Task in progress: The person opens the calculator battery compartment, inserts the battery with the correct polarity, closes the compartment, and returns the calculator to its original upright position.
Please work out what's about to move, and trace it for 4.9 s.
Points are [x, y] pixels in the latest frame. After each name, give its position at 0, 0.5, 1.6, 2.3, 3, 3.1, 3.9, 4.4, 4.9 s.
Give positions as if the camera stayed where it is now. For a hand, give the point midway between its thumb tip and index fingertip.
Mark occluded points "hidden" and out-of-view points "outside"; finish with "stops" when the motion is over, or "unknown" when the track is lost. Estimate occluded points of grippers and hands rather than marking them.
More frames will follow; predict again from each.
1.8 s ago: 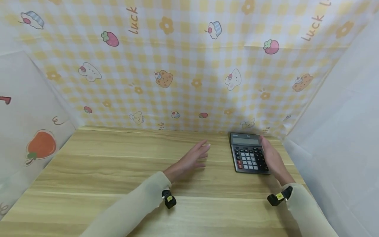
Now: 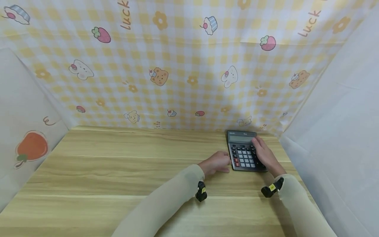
black and gray desktop calculator: [246, 151] [246, 152] [240, 155] [235, 157] [229, 160] [228, 161] [220, 164] [213, 166] [207, 167]
left hand: [229, 161] [230, 162] [225, 168] [220, 170] [213, 171] [211, 171] [200, 172] [192, 172] [186, 174]

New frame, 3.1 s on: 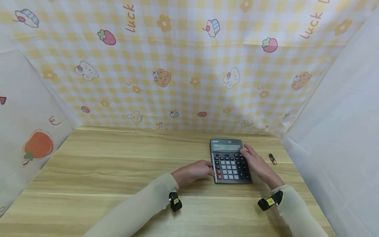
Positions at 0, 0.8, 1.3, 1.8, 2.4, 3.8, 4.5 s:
black and gray desktop calculator: [230, 161] [221, 165] [215, 166] [209, 167] [204, 169] stops
left hand: [213, 171] [202, 173] [194, 172] [188, 174] [182, 176] [184, 188] [185, 190]
right hand: [243, 146] [237, 149] [232, 150] [227, 151] [221, 152] [215, 147] [215, 149]

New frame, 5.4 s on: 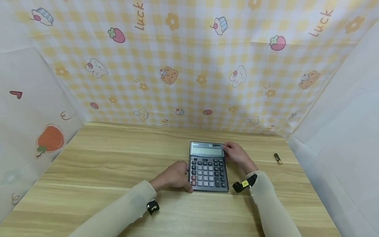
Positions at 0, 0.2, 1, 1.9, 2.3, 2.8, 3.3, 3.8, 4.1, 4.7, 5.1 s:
black and gray desktop calculator: [208, 167] [208, 167] [209, 164] [207, 161] [206, 158] [205, 157] [205, 154] [204, 152] stops
left hand: [189, 185] [188, 185] [189, 181] [185, 175] [184, 171] [182, 170] [182, 169] [181, 165] stops
right hand: [221, 148] [221, 147] [224, 145] [225, 143] [226, 142] [227, 141] [228, 139] stops

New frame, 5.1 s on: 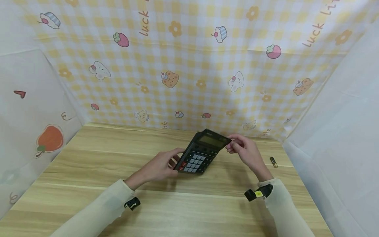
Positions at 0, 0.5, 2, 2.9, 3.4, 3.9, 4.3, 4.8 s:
black and gray desktop calculator: [202, 153] [203, 153] [206, 160] [208, 165] [207, 168] [205, 169] stops
left hand: [181, 163] [181, 164] [184, 173] [180, 167] [180, 172] stops
right hand: [228, 140] [228, 138] [230, 146] [228, 150] [227, 152] [226, 153] [225, 154] [224, 156]

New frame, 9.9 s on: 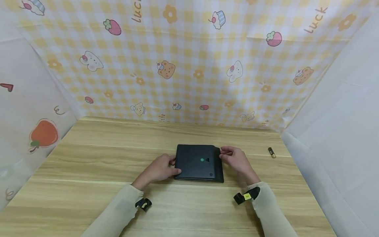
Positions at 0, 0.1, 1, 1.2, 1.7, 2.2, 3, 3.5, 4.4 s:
right hand: [219, 153] [219, 153] [218, 153] [218, 154] [210, 157] [206, 160] stops

